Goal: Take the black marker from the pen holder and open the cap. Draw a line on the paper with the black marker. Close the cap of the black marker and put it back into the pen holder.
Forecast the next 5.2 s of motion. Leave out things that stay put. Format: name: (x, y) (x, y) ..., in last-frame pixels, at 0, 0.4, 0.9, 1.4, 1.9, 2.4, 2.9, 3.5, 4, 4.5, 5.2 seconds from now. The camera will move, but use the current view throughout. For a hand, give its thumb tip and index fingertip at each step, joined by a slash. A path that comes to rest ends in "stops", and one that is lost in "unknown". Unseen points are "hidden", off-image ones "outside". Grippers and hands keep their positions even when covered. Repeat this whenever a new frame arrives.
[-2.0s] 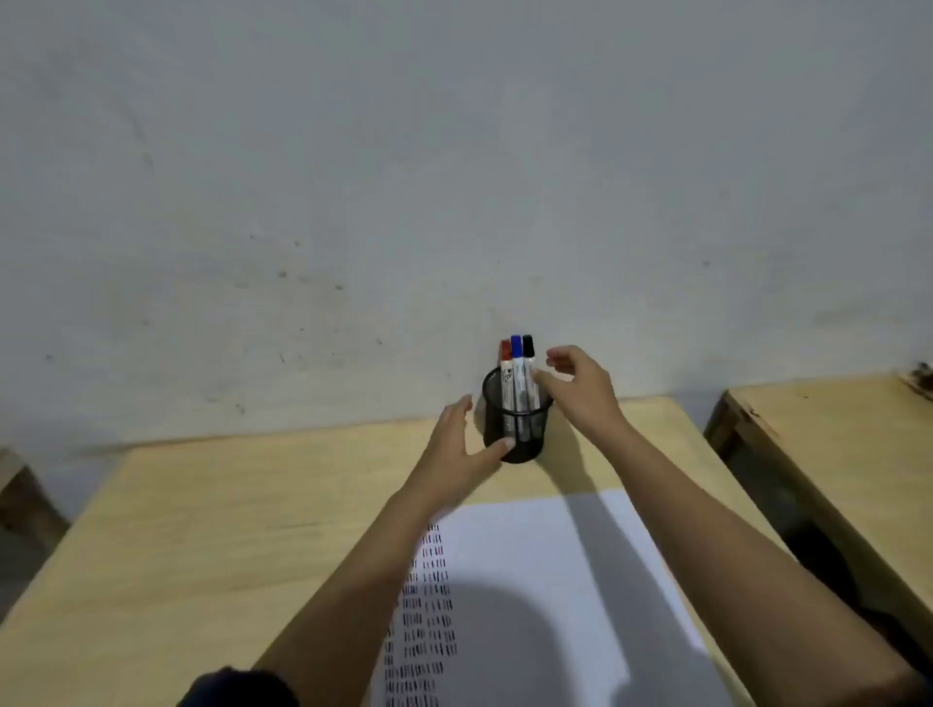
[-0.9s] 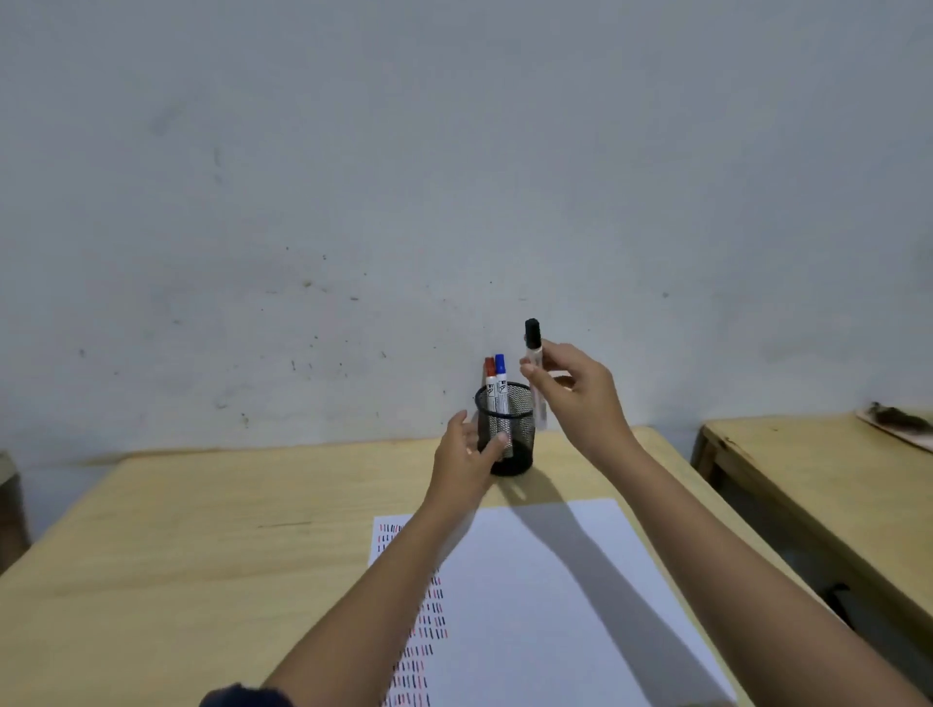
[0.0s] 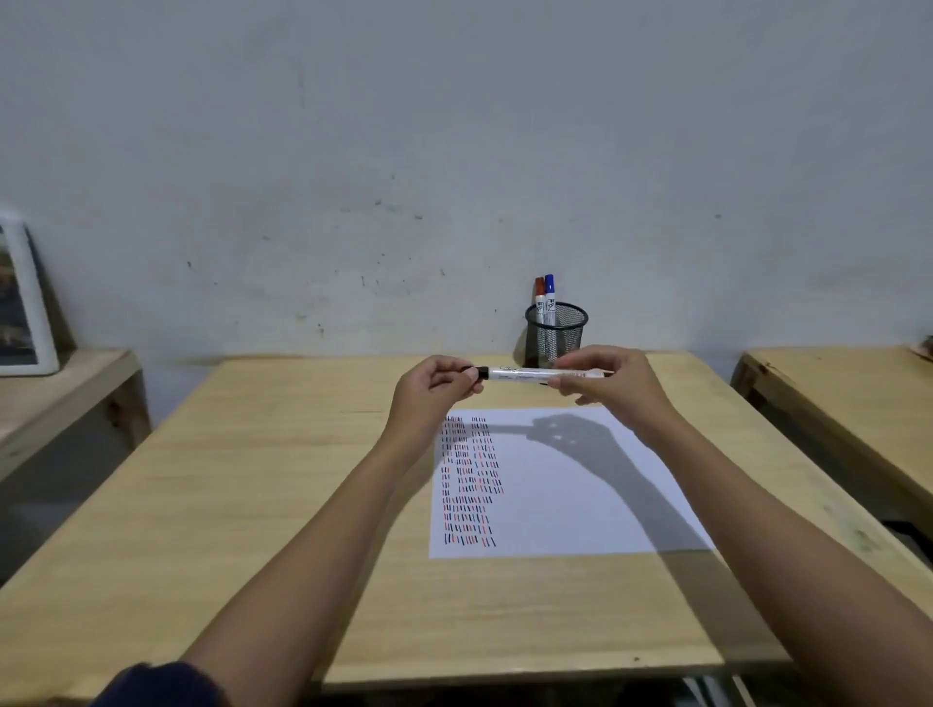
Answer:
black marker: (536, 375) (535, 349) (529, 350) (563, 319) (573, 343) (602, 393) (576, 443) (570, 447) (602, 423) (604, 376) (611, 364)
black marker cap: (477, 373) (476, 360) (470, 369) (433, 368) (440, 386) (441, 392) (441, 392) (441, 392) (441, 392) (444, 389) (515, 364)
left hand: (474, 376)/(474, 372) (471, 361)/(478, 358) (466, 372)/(473, 366) (428, 370)/(436, 371) (444, 385)/(435, 393) (477, 431)/(460, 409) (487, 464)/(466, 420) (487, 464)/(466, 421) (463, 429)/(438, 389) (451, 388)/(450, 381) (513, 364)/(512, 354)
right hand: (551, 382)/(556, 364) (522, 345)/(519, 344) (515, 353)/(508, 348) (548, 326)/(541, 318) (544, 356)/(555, 343) (549, 402)/(565, 400) (535, 463)/(551, 463) (528, 467)/(547, 469) (552, 422)/(557, 429) (557, 383)/(563, 377) (558, 367)/(567, 360)

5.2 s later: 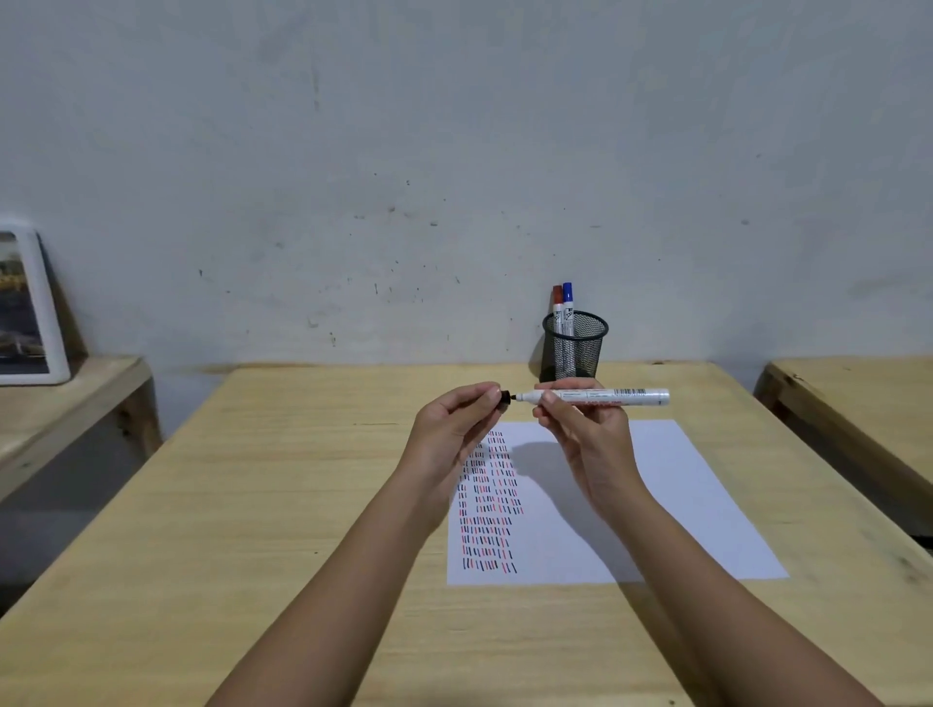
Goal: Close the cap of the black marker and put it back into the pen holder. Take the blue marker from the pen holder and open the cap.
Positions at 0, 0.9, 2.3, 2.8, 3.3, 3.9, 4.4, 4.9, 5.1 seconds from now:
black marker: (592, 396) (576, 412) (599, 298) (581, 318) (574, 327) stops
black marker cap: (500, 398) (498, 409) (604, 269) (578, 287) (570, 294) stops
blue marker: (569, 329) (569, 329) (569, 329) (569, 329) (564, 329) (584, 291) (602, 252) (585, 350) (579, 359)
blue marker cap: (567, 292) (567, 292) (567, 292) (567, 292) (562, 292) (589, 252) (603, 207) (576, 328) (531, 338)
left hand: (499, 395)/(498, 386) (496, 409)/(496, 395) (586, 370)/(562, 331) (585, 371)/(563, 337) (585, 371)/(562, 339) (590, 369)/(565, 341) (561, 282)/(552, 262) (567, 316)/(578, 312) (521, 327)/(528, 322)
right hand: (542, 397)/(551, 390) (547, 414)/(543, 401) (589, 305)/(597, 311) (569, 310)/(574, 304) (560, 314)/(562, 310) (586, 267)/(589, 266) (596, 234)/(601, 229) (579, 341)/(580, 333) (591, 374)/(593, 366)

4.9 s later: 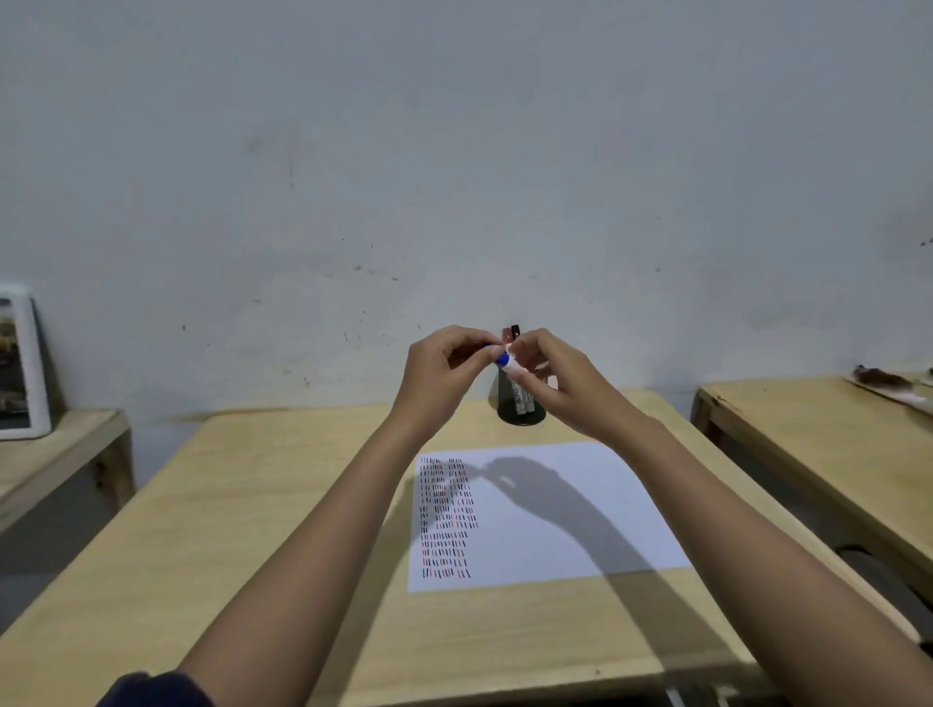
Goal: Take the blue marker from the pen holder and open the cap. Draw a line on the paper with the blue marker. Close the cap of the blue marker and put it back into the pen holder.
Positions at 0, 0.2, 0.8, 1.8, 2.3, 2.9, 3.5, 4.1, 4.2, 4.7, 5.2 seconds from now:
blue marker: (515, 376) (512, 385) (473, 407) (506, 420) (515, 483) (505, 485) (526, 470) (511, 416) (512, 413) (511, 411) (500, 411)
blue marker cap: (501, 357) (468, 368) (412, 413) (389, 457) (388, 463) (388, 463) (388, 463) (390, 451) (405, 440) (447, 414) (447, 419)
left hand: (496, 349)/(503, 345) (461, 359)/(466, 355) (405, 404)/(418, 410) (399, 451)/(380, 433) (434, 521)/(423, 486) (434, 522)/(421, 487) (419, 508)/(407, 474) (397, 452)/(398, 459) (411, 438)/(415, 441) (443, 410)/(447, 405) (447, 415)/(451, 410)
right hand: (510, 369)/(511, 363) (522, 397)/(523, 390) (462, 408)/(463, 401) (477, 422)/(481, 423) (483, 501)/(495, 500) (477, 507)/(484, 498) (487, 477)/(497, 477) (481, 421)/(480, 411) (482, 418)/(481, 408) (481, 418)/(481, 407) (469, 420)/(468, 410)

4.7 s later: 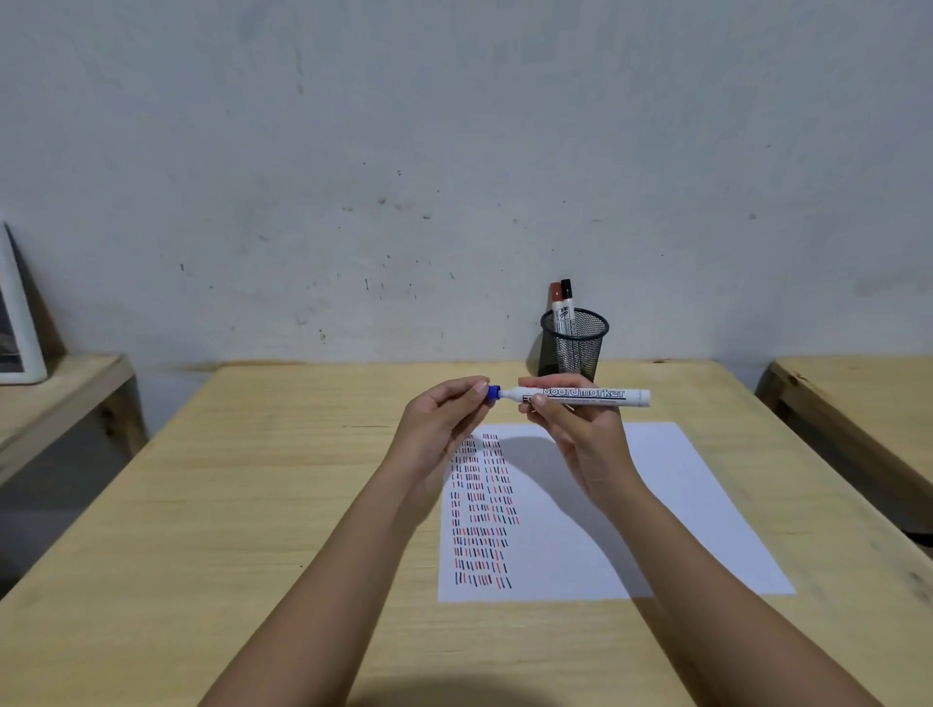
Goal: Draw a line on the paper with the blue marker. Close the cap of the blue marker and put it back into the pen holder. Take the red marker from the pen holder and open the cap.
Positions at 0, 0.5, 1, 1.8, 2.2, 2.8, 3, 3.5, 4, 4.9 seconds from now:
blue marker: (574, 396) (561, 397) (513, 373) (614, 284) (594, 311) (581, 311) (576, 292) (576, 292) (576, 292) hidden
blue marker cap: (490, 392) (490, 399) (469, 345) (625, 255) (594, 282) (579, 286) (575, 282) (575, 282) (575, 282) hidden
red marker: (560, 329) (560, 329) (560, 329) (560, 329) (560, 329) (560, 329) (560, 329) (555, 328) (579, 278) (546, 395)
red marker cap: (555, 292) (555, 292) (555, 292) (555, 292) (555, 292) (555, 292) (555, 292) (550, 294) (586, 238) (489, 377)
left hand: (485, 387)/(489, 380) (490, 393)/(495, 386) (473, 342)/(473, 330) (583, 364)/(560, 331) (588, 363)/(567, 333) (585, 364)/(564, 336) (586, 363)/(563, 337) (584, 365)/(562, 335) (564, 351)/(551, 334) (479, 376)/(483, 364)
right hand: (534, 400)/(533, 386) (519, 403)/(517, 389) (540, 403)/(540, 382) (601, 292)/(609, 291) (588, 309)/(597, 323) (584, 307)/(585, 296) (568, 303)/(566, 302) (553, 311)/(554, 311) (580, 262)/(585, 257) (567, 414)/(570, 405)

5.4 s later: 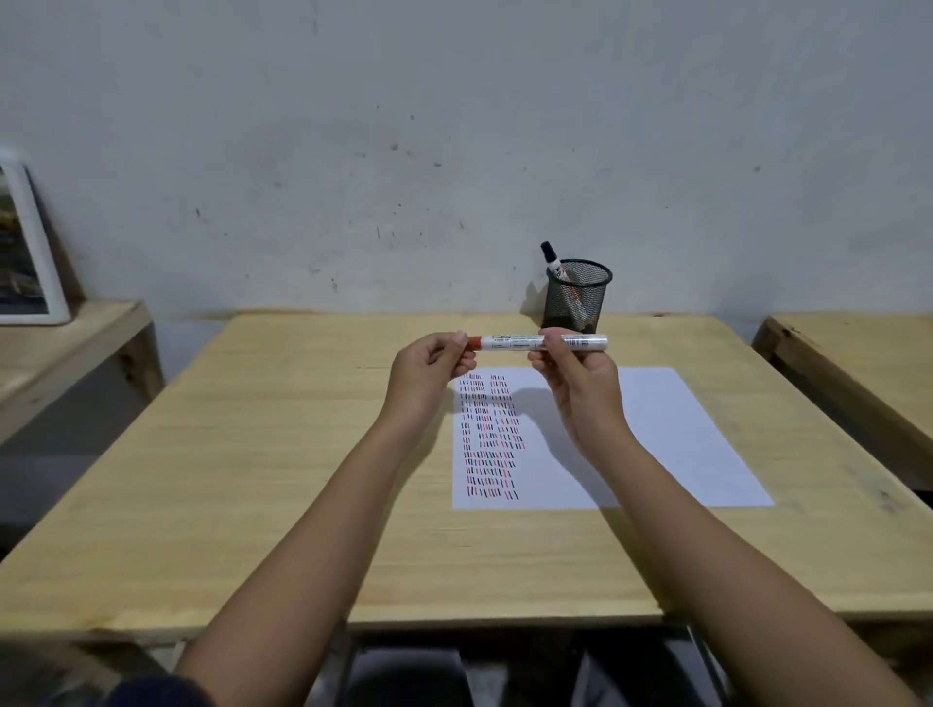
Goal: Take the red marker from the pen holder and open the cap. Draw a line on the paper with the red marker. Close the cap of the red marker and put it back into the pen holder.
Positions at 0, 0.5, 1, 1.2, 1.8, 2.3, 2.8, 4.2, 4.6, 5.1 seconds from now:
red marker: (535, 343) (573, 323) (581, 346) (587, 354) (562, 394) (558, 396) (571, 394) (597, 317) (597, 327) (558, 306)
red marker cap: (471, 343) (432, 363) (438, 372) (439, 379) (439, 379) (439, 379) (439, 379) (523, 324) (529, 326) (497, 285)
left hand: (461, 335)/(475, 342) (428, 349)/(428, 363) (451, 376)/(437, 371) (449, 382)/(426, 359) (463, 438)/(433, 398) (464, 437)/(433, 399) (464, 436)/(434, 397) (518, 324)/(521, 317) (525, 326)/(526, 317) (494, 286)/(488, 273)
right hand: (548, 337)/(543, 335) (579, 313)/(577, 311) (557, 337)/(559, 341) (547, 361)/(557, 352) (528, 413)/(543, 419) (525, 416)/(538, 422) (534, 409)/(543, 416) (551, 315)/(557, 311) (544, 328)/(554, 323) (561, 315)/(559, 298)

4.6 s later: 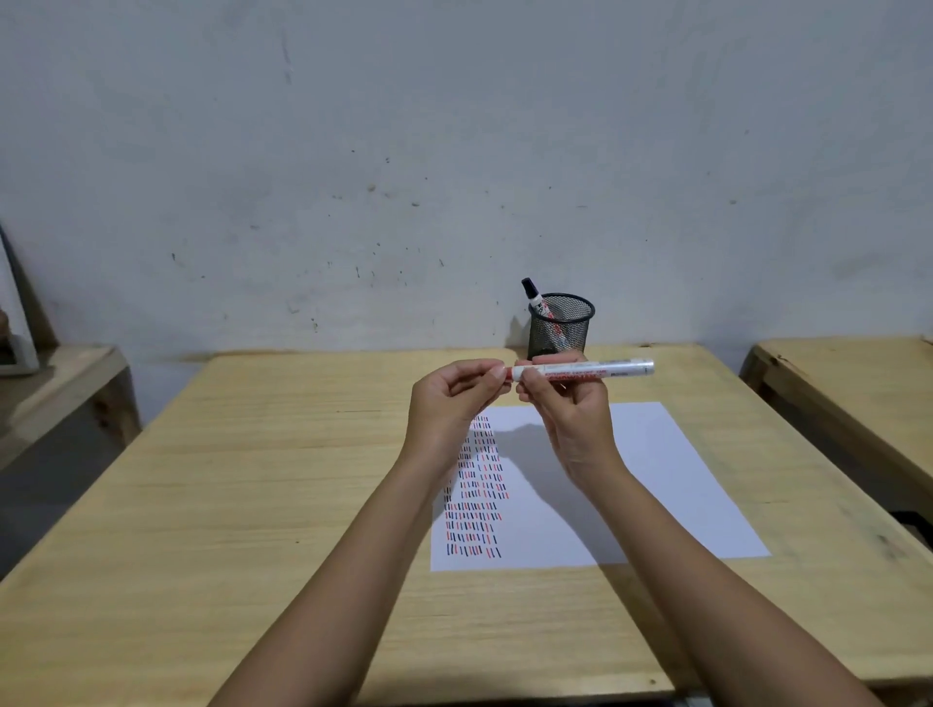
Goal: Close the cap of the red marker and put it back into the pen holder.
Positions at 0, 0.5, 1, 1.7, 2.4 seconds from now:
red marker: (577, 370) (537, 350) (573, 284) (550, 305) (544, 318)
red marker cap: (506, 375) (472, 333) (575, 232) (544, 270) (531, 284)
left hand: (503, 373)/(503, 364) (469, 333)/(463, 320) (531, 261)/(529, 267) (563, 351)/(546, 326) (551, 339)/(545, 319)
right hand: (522, 374)/(532, 369) (538, 363)/(537, 344) (567, 297)/(568, 286) (547, 303)/(547, 304) (559, 307)/(550, 307)

